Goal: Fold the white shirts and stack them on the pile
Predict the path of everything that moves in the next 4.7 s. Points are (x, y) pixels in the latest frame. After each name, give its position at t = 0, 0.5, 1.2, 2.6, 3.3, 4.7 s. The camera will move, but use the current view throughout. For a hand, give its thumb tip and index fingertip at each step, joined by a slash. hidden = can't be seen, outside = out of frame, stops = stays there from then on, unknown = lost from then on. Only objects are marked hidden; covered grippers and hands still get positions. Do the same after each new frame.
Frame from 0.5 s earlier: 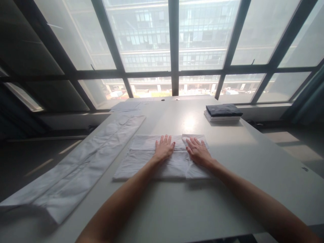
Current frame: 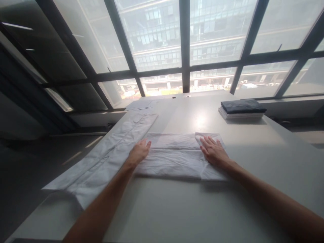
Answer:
white shirt: (177, 155) (179, 157) (185, 155) (196, 155) (196, 152) (199, 154)
left hand: (149, 142)/(148, 143) (149, 148)/(144, 151) (159, 134)/(160, 133) (195, 147)/(194, 138) (199, 160)/(197, 149) (190, 141)/(192, 135)
right hand: (202, 147)/(200, 139) (202, 147)/(200, 140) (202, 147)/(201, 140) (201, 147)/(200, 139) (202, 145)/(199, 138) (188, 183)/(176, 170)

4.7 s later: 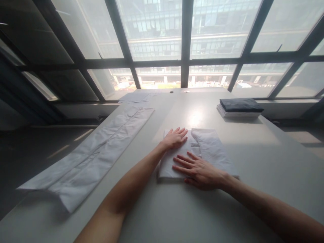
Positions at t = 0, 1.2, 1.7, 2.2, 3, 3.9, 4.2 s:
white shirt: (196, 152) (198, 153) (197, 153) (199, 153) (194, 152) (177, 156) (178, 152)
left hand: (187, 138)/(189, 132) (198, 147)/(197, 150) (193, 145)/(192, 135) (196, 145)/(194, 135) (194, 148)/(194, 139) (166, 134)/(176, 139) (172, 142)/(173, 137)
right hand: (184, 182)/(172, 169) (219, 136)/(221, 144) (219, 137)/(222, 145) (220, 146)/(217, 144) (207, 138)/(203, 134) (164, 146)/(167, 148) (185, 130)/(185, 126)

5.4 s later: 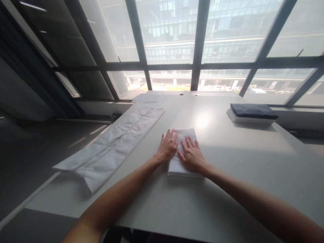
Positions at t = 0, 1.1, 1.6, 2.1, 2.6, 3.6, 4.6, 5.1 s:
white shirt: (184, 153) (186, 160) (189, 156) (200, 155) (205, 154) (206, 153) (202, 155) (205, 151)
left hand: (175, 141)/(178, 134) (183, 140)/(183, 133) (181, 140)/(181, 133) (175, 140)/(177, 139) (179, 151)/(181, 144) (178, 145)/(182, 144) (200, 158)/(198, 144) (199, 158)/(199, 146)
right hand: (178, 154)/(181, 140) (194, 158)/(197, 146) (182, 180)/(177, 161) (217, 160)/(206, 155) (192, 170)/(183, 160) (193, 163)/(184, 154) (203, 144)/(203, 136) (227, 137)/(224, 135)

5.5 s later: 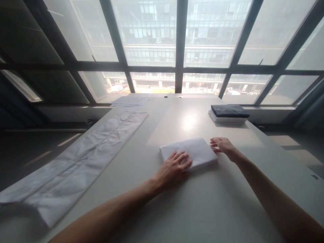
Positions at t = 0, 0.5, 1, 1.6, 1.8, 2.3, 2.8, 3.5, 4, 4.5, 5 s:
white shirt: (189, 153) (189, 148) (186, 143) (209, 121) (218, 111) (231, 103) (233, 103) (228, 107) (231, 109) stops
left hand: (188, 172)/(194, 163) (177, 158)/(187, 156) (178, 155)/(185, 149) (182, 133)/(179, 133) (195, 126)/(198, 129) (216, 108)/(215, 106) (222, 106)/(220, 106) (224, 111)/(224, 107) (197, 116)/(198, 110) (177, 138)/(180, 135) (177, 139)/(180, 136)
right hand: (211, 139)/(210, 142) (209, 143)/(207, 145) (204, 144)/(199, 140) (221, 116)/(219, 110) (236, 106)/(232, 100) (249, 106)/(248, 102) (248, 103)/(250, 99) (236, 106)/(238, 103) (240, 98)/(240, 92) (193, 132)/(190, 125) (182, 141)/(180, 138)

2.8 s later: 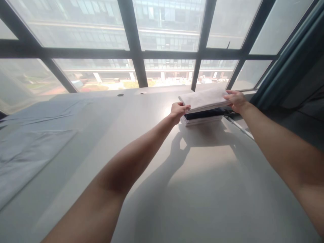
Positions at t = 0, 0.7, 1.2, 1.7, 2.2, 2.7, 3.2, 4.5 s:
white shirt: (205, 100) (200, 105) (203, 111) stops
white shirt: (23, 159) (23, 159) (23, 159) (23, 159) (23, 159) (23, 159) outside (119, 170)
left hand: (191, 107)/(189, 106) (196, 113)/(195, 107) (158, 127)/(160, 117) (124, 177)/(132, 166) (125, 180)/(132, 167) (112, 192)/(123, 180) outside (132, 169)/(132, 152)
right hand: (222, 98)/(223, 92) (209, 103)/(210, 98) (212, 95)/(212, 85) (149, 163)/(145, 148) (134, 181)/(133, 171) (136, 181)/(134, 171) (138, 181)/(137, 172) (131, 182)/(129, 171)

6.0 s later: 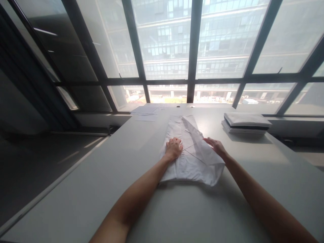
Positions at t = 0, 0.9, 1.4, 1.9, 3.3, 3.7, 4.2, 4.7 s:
left hand: (182, 145)/(181, 143) (181, 145)/(181, 143) (169, 138)/(171, 133) unknown
right hand: (208, 138)/(202, 141) (208, 150)/(207, 145) (209, 151)/(208, 145) unknown

